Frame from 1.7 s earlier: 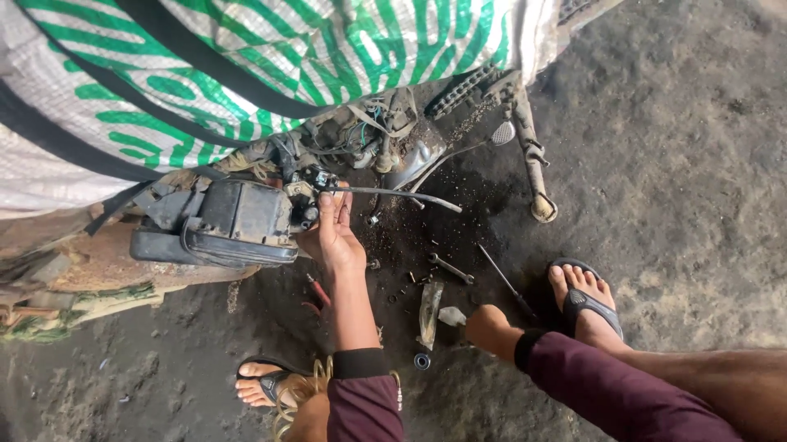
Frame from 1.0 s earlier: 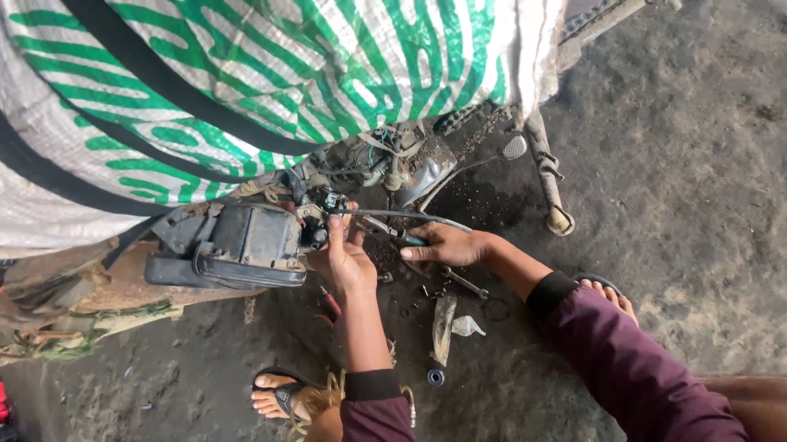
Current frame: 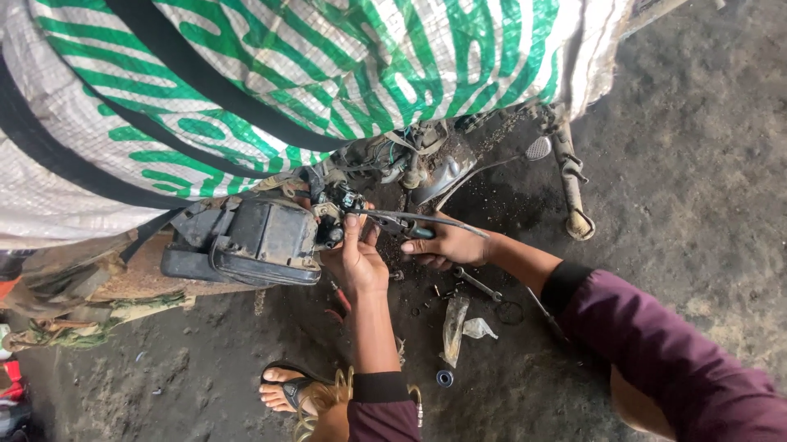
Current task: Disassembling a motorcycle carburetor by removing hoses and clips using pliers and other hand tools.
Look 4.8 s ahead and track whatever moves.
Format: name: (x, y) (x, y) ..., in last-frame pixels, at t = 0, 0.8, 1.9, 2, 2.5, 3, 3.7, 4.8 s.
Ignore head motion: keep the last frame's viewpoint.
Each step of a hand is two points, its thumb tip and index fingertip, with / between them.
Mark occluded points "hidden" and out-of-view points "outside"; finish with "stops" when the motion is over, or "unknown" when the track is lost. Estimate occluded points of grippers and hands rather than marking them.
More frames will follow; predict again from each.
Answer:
right hand: (398, 251)/(416, 258) (406, 237)/(423, 243) (401, 244)/(415, 257) (400, 241)/(418, 244) (397, 234)/(420, 244) (402, 252)/(416, 266) (392, 247)/(416, 262) (393, 249)/(416, 264)

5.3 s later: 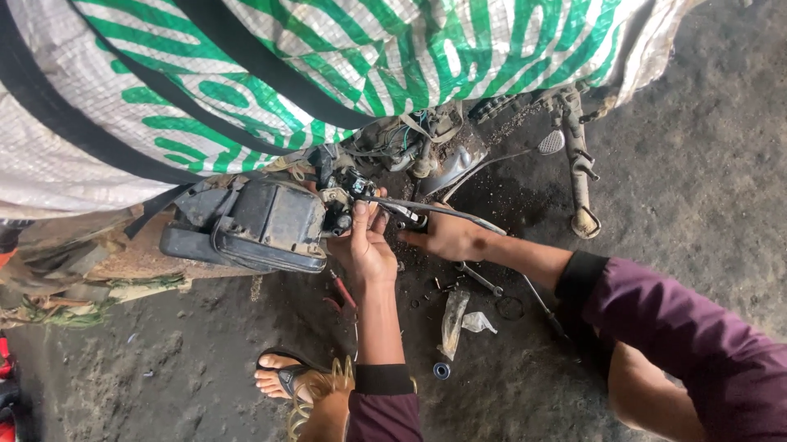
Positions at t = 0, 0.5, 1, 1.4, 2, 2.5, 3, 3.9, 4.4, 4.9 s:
teal-handled pliers: (413, 217) (410, 214) (414, 218) (412, 215) (409, 216) (416, 217) (415, 216) (432, 223) (437, 228) (421, 220)
right hand: (394, 238)/(424, 249) (418, 218)/(427, 216) (399, 240)/(415, 259) (392, 240)/(422, 252) (397, 223)/(415, 221) (397, 238)/(418, 255) (392, 244)/(427, 253) (406, 252)/(405, 246) (436, 249)/(448, 245) (424, 239)/(432, 248)

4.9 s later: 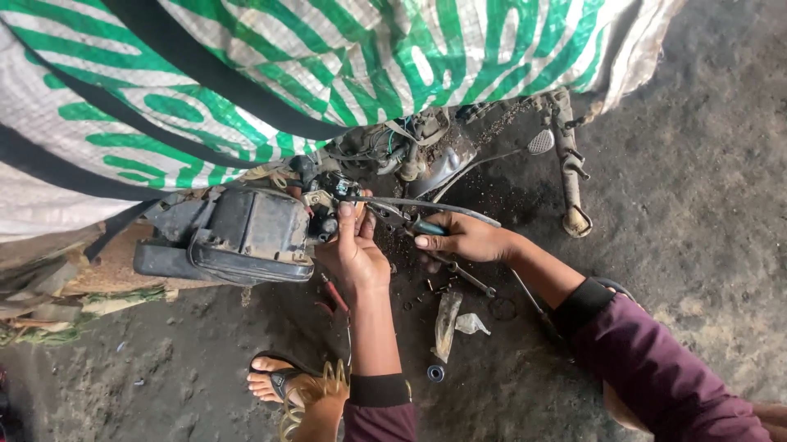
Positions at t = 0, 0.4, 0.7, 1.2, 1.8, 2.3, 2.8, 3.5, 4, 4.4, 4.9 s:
teal-handled pliers: (409, 225) (407, 221) (406, 220) (406, 223) (404, 226) (403, 224) (404, 227) (398, 227) (385, 228) (383, 227) (390, 223)
left hand: (352, 210)/(339, 212) (353, 209)/(340, 210) (351, 212)/(341, 212) (354, 211)/(341, 208) (355, 211)/(344, 208) (352, 209)/(346, 207) (355, 207)/(358, 202) (358, 207)/(348, 204) (360, 207)/(358, 209) stops
right hand: (413, 245)/(421, 254) (412, 240)/(428, 251) (407, 240)/(425, 253) (414, 240)/(426, 231) (405, 243)/(426, 260) (411, 242)/(424, 233) (409, 247)/(417, 259) (390, 240)/(401, 265) (379, 232)/(399, 256) (381, 229)/(400, 252) (395, 235)/(402, 254)

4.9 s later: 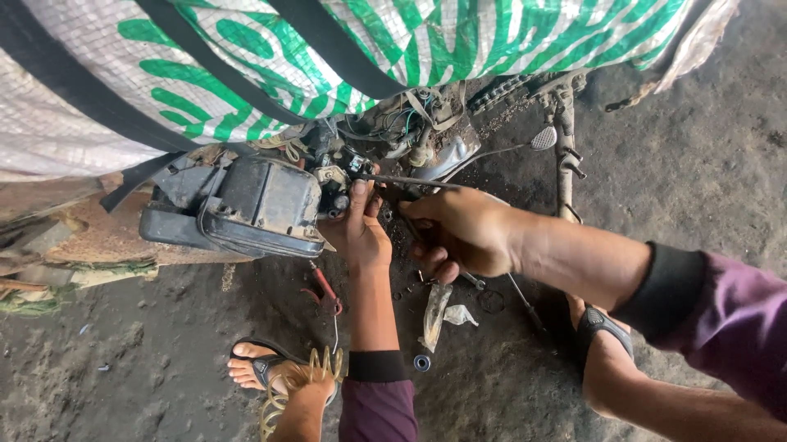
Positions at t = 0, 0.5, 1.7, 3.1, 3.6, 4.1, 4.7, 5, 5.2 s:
teal-handled pliers: (401, 203) (394, 215) (399, 211) (384, 223) (398, 204) (406, 190) (420, 204) stops
carburetor with grey hose: (359, 167) (359, 168) (357, 169) (352, 170) (354, 177) (353, 177) (346, 188) stops
left hand: (363, 188)/(357, 191) (372, 184)/(362, 186) (364, 190)/(361, 191) (369, 183)/(347, 181) (361, 197)/(343, 194) (361, 196)/(347, 188) (353, 206)/(335, 193) (345, 208)/(336, 189) (347, 208)/(332, 188)
right hand: (405, 214)/(411, 234) (385, 235)/(383, 261) (397, 225)/(409, 254) (380, 246)/(378, 250) (404, 217)/(413, 210) (413, 207)/(429, 200) (436, 211)/(447, 229) (433, 211)/(440, 224) (431, 210)/(439, 224)

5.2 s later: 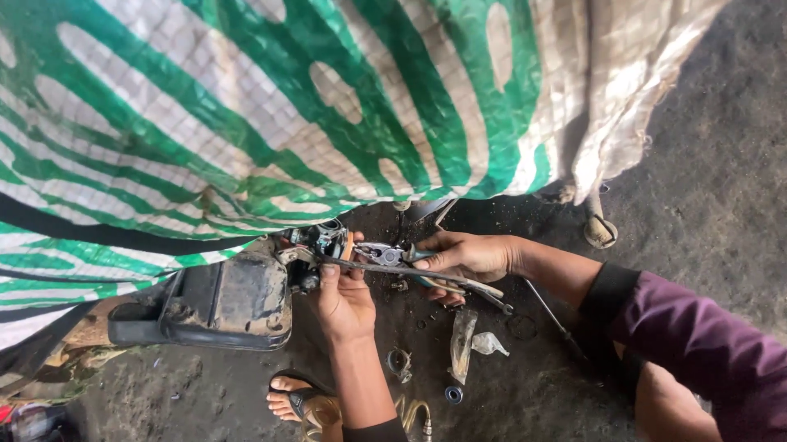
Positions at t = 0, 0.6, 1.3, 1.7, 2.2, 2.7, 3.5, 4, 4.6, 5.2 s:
left hand: (337, 262)/(322, 240) (344, 265)/(324, 246) (341, 260)/(325, 242) (343, 257)/(326, 239) (343, 257)/(331, 239) (342, 257)/(332, 238) (342, 257)/(332, 238) (346, 265)/(329, 245) (351, 263)/(333, 245) (351, 260)/(339, 247)
right hand: (413, 266)/(427, 277) (401, 285)/(420, 295) (413, 271)/(423, 263) (416, 256)/(419, 237) (406, 285)/(426, 297) (411, 278)/(413, 297) (410, 277)/(423, 290) (404, 302)/(434, 302) (406, 276)/(419, 273) (398, 282)/(424, 297)

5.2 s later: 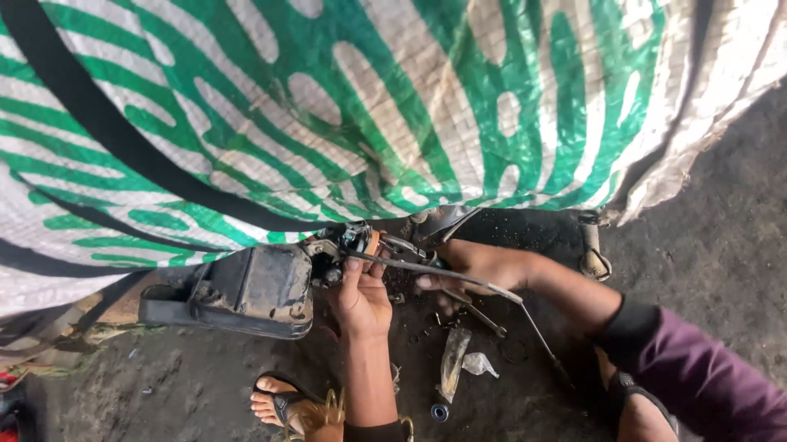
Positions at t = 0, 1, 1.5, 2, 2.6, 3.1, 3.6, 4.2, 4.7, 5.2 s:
left hand: (361, 263)/(350, 250) (361, 261)/(348, 239) (363, 260)/(349, 240) (361, 257)/(347, 240) (363, 259)/(350, 242) (359, 256)/(344, 240) (363, 253)/(353, 239) (366, 247)/(357, 239) (371, 246)/(365, 241) (368, 245)/(354, 239)
right hand: (415, 285)/(436, 303) (415, 289)/(434, 310) (410, 280)/(446, 295) (403, 276)/(411, 256) (405, 273)/(426, 280) (410, 273)/(427, 269) (436, 275)/(436, 253) (410, 297)/(432, 317) (406, 280)/(430, 295) (400, 274)/(424, 282)

